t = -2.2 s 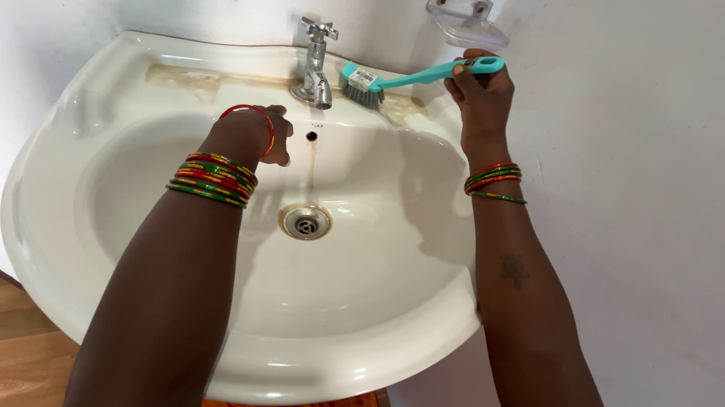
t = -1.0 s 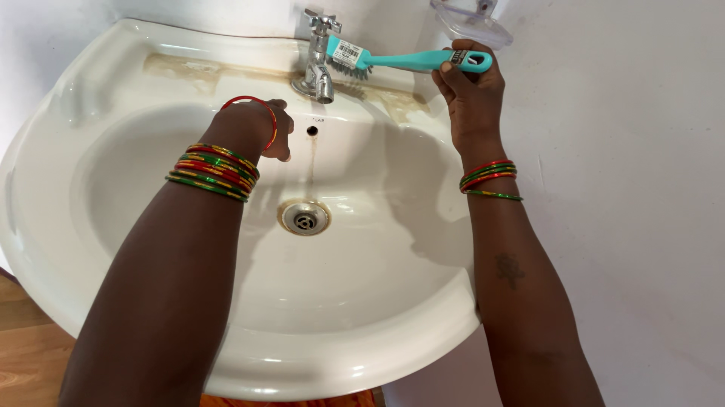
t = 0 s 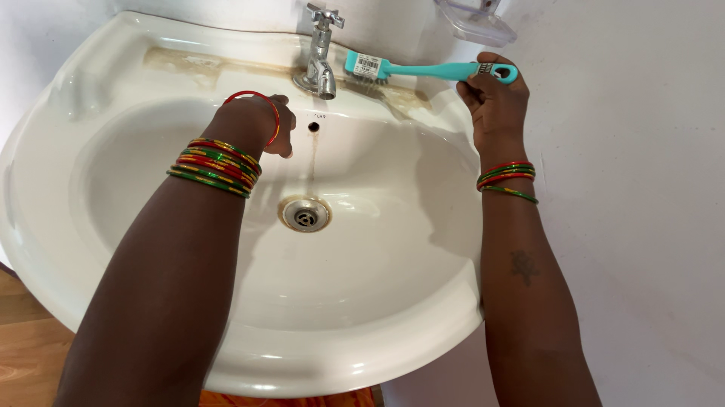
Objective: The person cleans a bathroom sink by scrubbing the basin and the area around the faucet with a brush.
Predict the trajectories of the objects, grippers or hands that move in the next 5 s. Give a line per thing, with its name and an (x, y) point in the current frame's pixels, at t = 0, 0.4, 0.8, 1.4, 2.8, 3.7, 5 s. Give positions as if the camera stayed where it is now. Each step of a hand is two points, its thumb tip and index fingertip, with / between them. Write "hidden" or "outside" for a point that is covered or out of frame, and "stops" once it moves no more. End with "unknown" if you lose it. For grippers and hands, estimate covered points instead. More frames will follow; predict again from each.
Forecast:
left hand: (283, 156)/(287, 128) (283, 156)/(287, 130) (283, 156)/(287, 129) (282, 156)/(287, 129) (281, 158)/(280, 138) (281, 158)/(285, 132) (309, 168)/(342, 130)
right hand: (474, 76)/(482, 58) (462, 76)/(469, 56) (469, 73)/(475, 55) (485, 76)/(492, 59) (475, 65)/(484, 53) (468, 56)/(476, 50) (446, 59)/(463, 53)

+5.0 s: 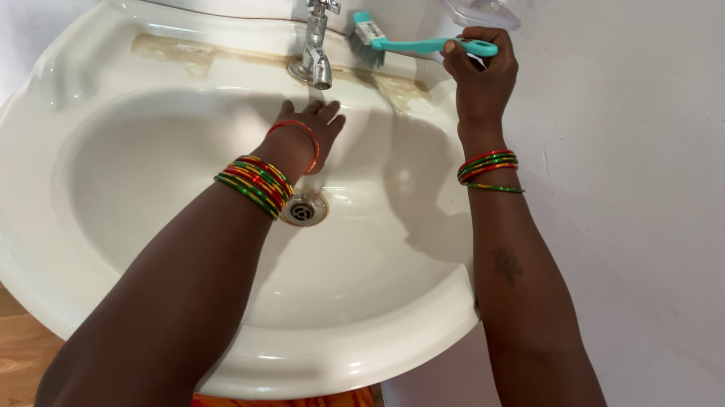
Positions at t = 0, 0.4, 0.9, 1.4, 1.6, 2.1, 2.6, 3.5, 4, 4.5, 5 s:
turquoise scrub brush: (421, 46) (416, 54) (435, 60) (443, 62) (458, 67) (435, 60) (415, 56) (420, 64) (415, 71) (412, 69) (401, 59)
left hand: (305, 158)/(339, 119) (316, 182)/(353, 146) (313, 199)/(345, 155) (317, 191)/(345, 155) (314, 194)/(344, 156) (316, 192)/(345, 156) (322, 183)/(345, 156) (326, 166)/(356, 130) (329, 166)/(354, 136) stops
right hand: (448, 42)/(465, 36) (435, 55)/(450, 52) (452, 61)/(457, 51) (457, 62)/(464, 53) (472, 66)/(480, 59) (450, 61)/(458, 53) (432, 60)/(438, 50) (436, 61)/(442, 55) (436, 62)/(437, 57) (433, 61)/(440, 59) (411, 47)/(430, 39)

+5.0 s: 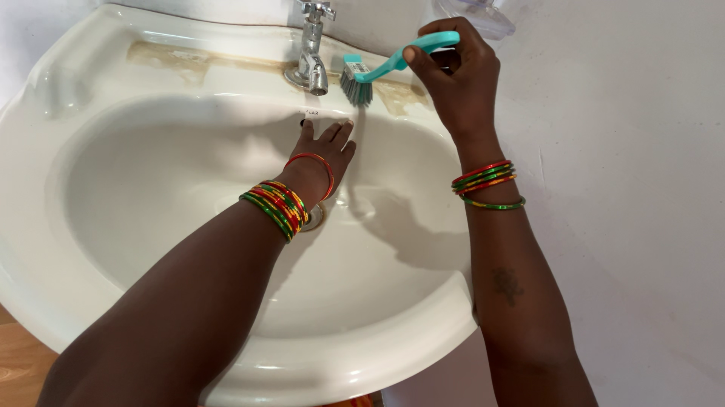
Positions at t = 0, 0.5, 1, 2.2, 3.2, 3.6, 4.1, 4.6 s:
turquoise scrub brush: (397, 61) (384, 62) (378, 62) (397, 63) (405, 62) (392, 61) (431, 67) (443, 74)
left hand: (326, 174)/(350, 141) (326, 172)/(350, 143) (327, 173)/(351, 144) (322, 178)/(350, 147) (318, 185)/(350, 152) (323, 184)/(350, 155) (320, 187)/(348, 158) (322, 188)/(353, 153)
right hand: (406, 49)/(425, 41) (392, 56)/(408, 47) (389, 63)/(400, 48) (434, 61)/(429, 45) (435, 51)/(436, 43) (421, 53)/(424, 44) (461, 49)/(464, 47) (472, 58)/(476, 54)

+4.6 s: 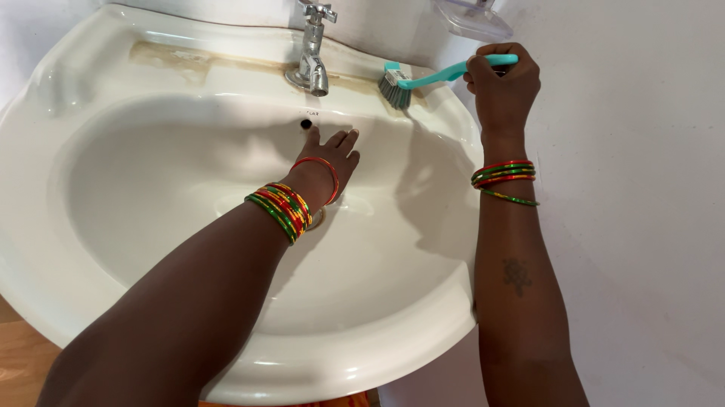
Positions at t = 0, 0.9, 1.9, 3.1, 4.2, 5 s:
turquoise scrub brush: (446, 74) (448, 71) (449, 75) (470, 83) (447, 76) (416, 69)
left hand: (323, 187)/(354, 153) (325, 183)/(351, 154) (328, 184)/(349, 159) (324, 185)/(343, 164) (325, 186)/(340, 165) (311, 188)/(311, 185)
right hand: (476, 58)/(479, 54) (475, 51)/(480, 51) (468, 55)/(479, 60) (492, 54)/(509, 58) (471, 50)/(484, 57) (458, 46)/(460, 50)

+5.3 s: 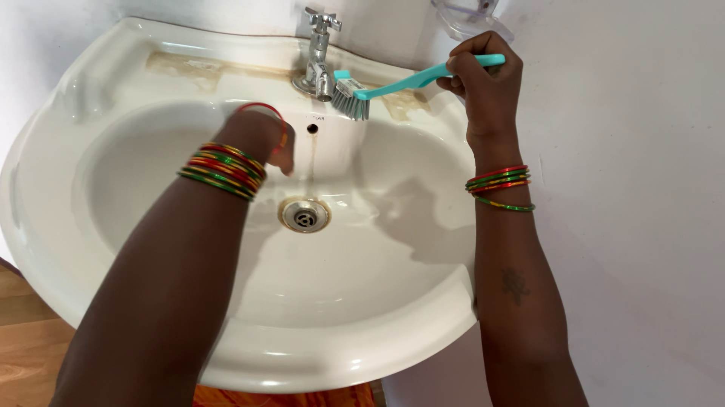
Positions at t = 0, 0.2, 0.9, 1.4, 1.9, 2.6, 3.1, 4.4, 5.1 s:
turquoise scrub brush: (417, 80) (416, 79) (424, 79) (428, 83) (432, 85) (430, 99) (388, 86) (316, 77) (320, 76)
left hand: (283, 164)/(282, 148) (263, 142)/(257, 118) (227, 116)/(204, 111) (241, 131)/(219, 122) stops
right hand: (456, 60)/(457, 63) (458, 61)/(457, 57) (487, 65)/(493, 46) (494, 70)/(496, 54) (499, 70)/(499, 54) (494, 72)/(492, 54) (455, 55)/(457, 36) (341, 96)/(339, 77) (352, 77)/(341, 61)

